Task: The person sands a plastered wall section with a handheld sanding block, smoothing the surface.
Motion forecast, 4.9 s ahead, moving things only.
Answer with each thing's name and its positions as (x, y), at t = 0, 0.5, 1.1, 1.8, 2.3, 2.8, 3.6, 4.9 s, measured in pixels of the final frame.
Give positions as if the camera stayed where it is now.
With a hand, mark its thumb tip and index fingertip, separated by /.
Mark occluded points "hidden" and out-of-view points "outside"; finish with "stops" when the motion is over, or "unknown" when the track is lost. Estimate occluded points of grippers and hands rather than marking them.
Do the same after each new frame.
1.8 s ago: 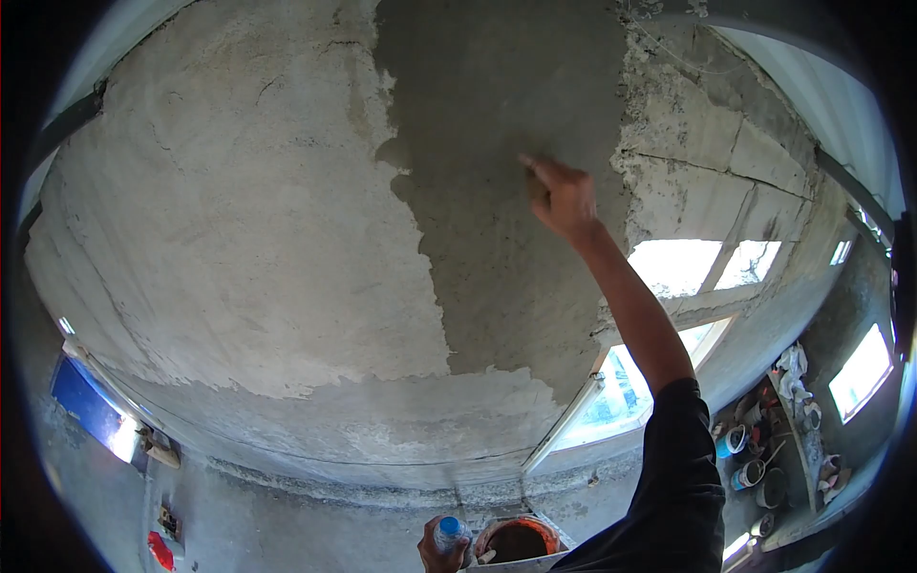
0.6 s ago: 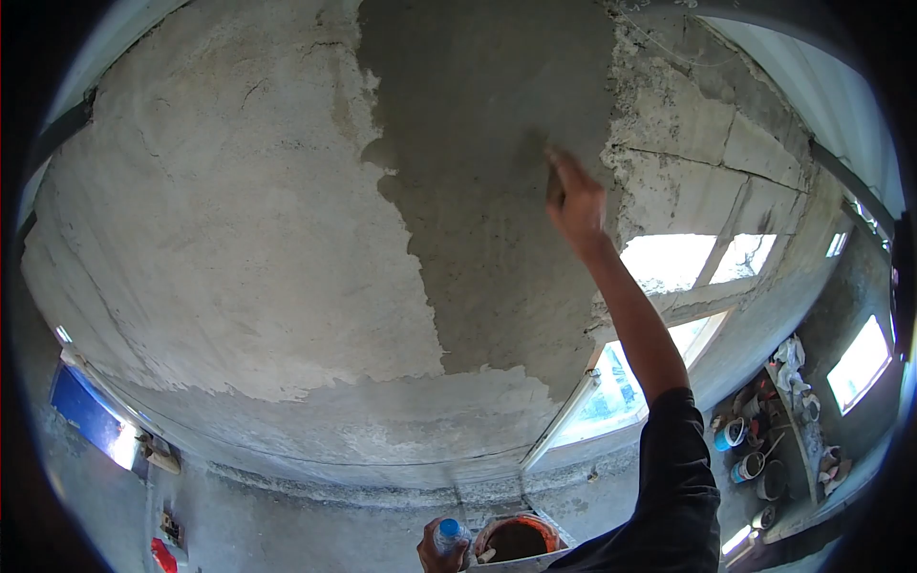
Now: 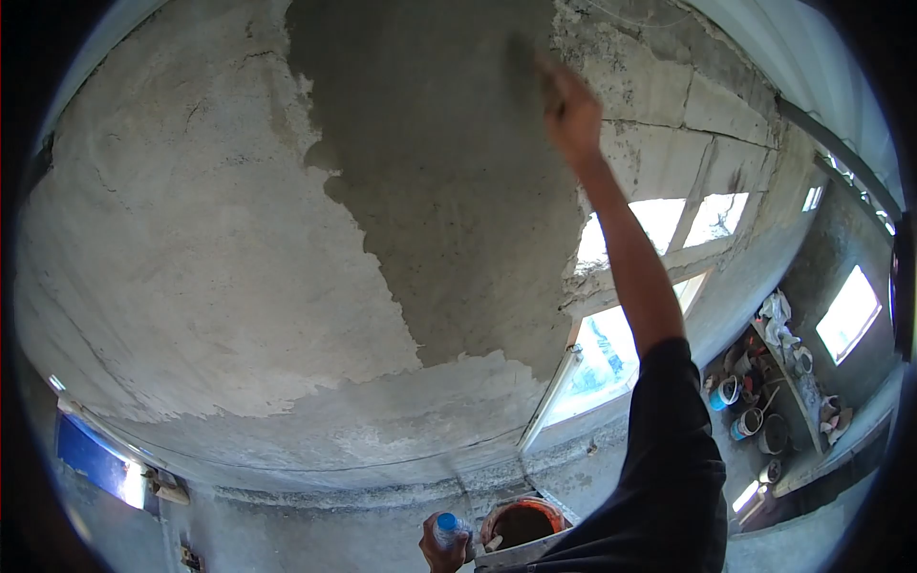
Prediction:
dark rectangular sanding block: (539, 79) (539, 156) (549, 129) (546, 103) (440, 225) (388, 223) (422, 88) (375, 176)
right hand: (552, 102)/(532, 65) (555, 161)/(532, 134) (564, 147)/(543, 120) (554, 124)/(540, 94) (454, 237)/(432, 209) (405, 224)/(377, 203) (430, 111)/(406, 76) (395, 191)/(356, 167)

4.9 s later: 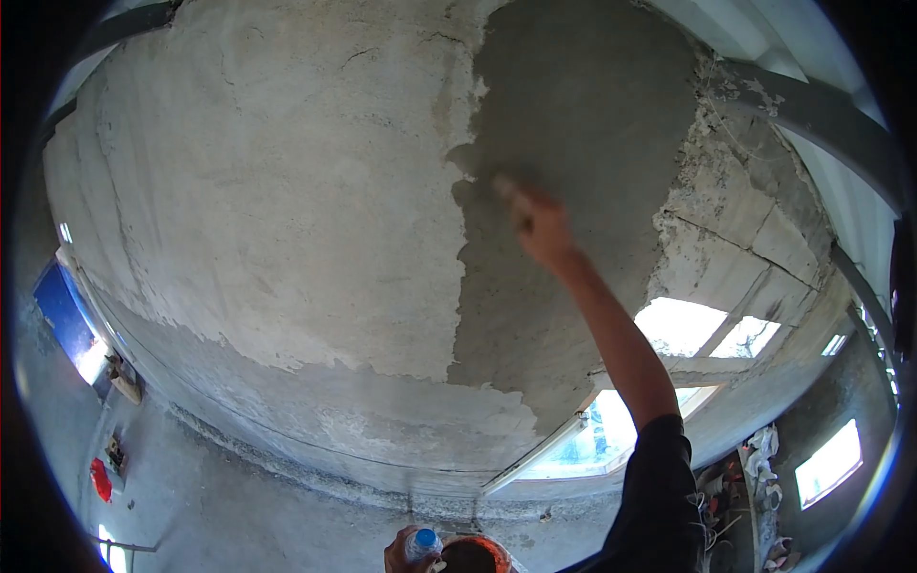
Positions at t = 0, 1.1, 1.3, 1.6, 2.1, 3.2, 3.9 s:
dark rectangular sanding block: (512, 198) (480, 390) (486, 486) (499, 539) (519, 526) (565, 504) (542, 233)
clear plastic water bottle with blue cap: (423, 547) (421, 541) (433, 531) (463, 543) (466, 561) (460, 544) (401, 543)
left hand: (438, 555)/(421, 530) (432, 546)/(420, 527) (442, 544)/(430, 522) (482, 554)/(453, 532) (510, 556)/(472, 544) (477, 545)/(459, 523) (418, 544)/(401, 530)
right hand: (521, 218)/(500, 183) (477, 389)/(467, 375) (491, 483)/(488, 478) (504, 532)/(499, 529) (517, 521)/(515, 516) (566, 503)/(565, 496) (539, 237)/(544, 208)

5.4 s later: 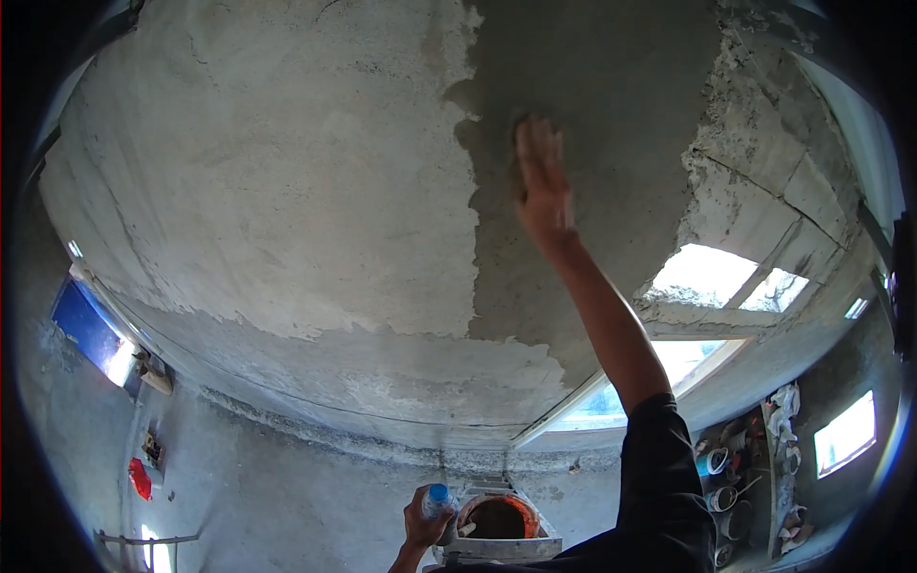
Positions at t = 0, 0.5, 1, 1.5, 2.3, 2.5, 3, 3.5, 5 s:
dark rectangular sanding block: (527, 150) (519, 171) (582, 173) (565, 156) (569, 150) (544, 163) (523, 191) (551, 198) (543, 220)
clear plastic water bottle with blue cap: (437, 506) (440, 508) (415, 520) (431, 511) (454, 517) stops
left hand: (454, 508)/(436, 490) (459, 511)/(441, 492) (433, 519)/(414, 503) (450, 513)/(431, 494) (474, 521)/(454, 495) unknown
right hand: (519, 173)/(519, 128) (517, 188)/(510, 155) (571, 192)/(593, 158) (547, 182)/(554, 142) (551, 177)/(559, 130) (536, 189)/(541, 143) (528, 211)/(524, 170) (552, 212)/(553, 171) (545, 234)/(540, 198)

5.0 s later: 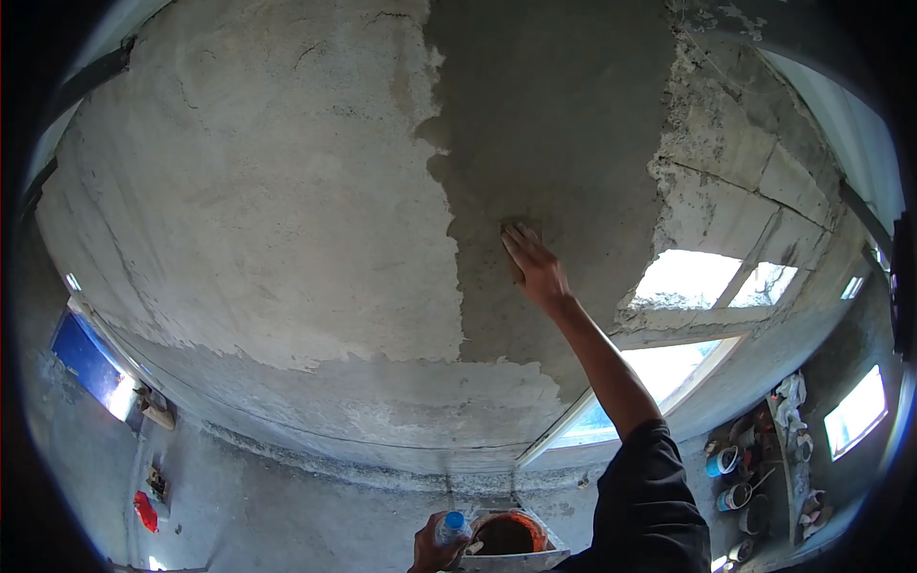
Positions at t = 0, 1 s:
right hand: (521, 256)/(512, 221) (511, 273)/(492, 250)

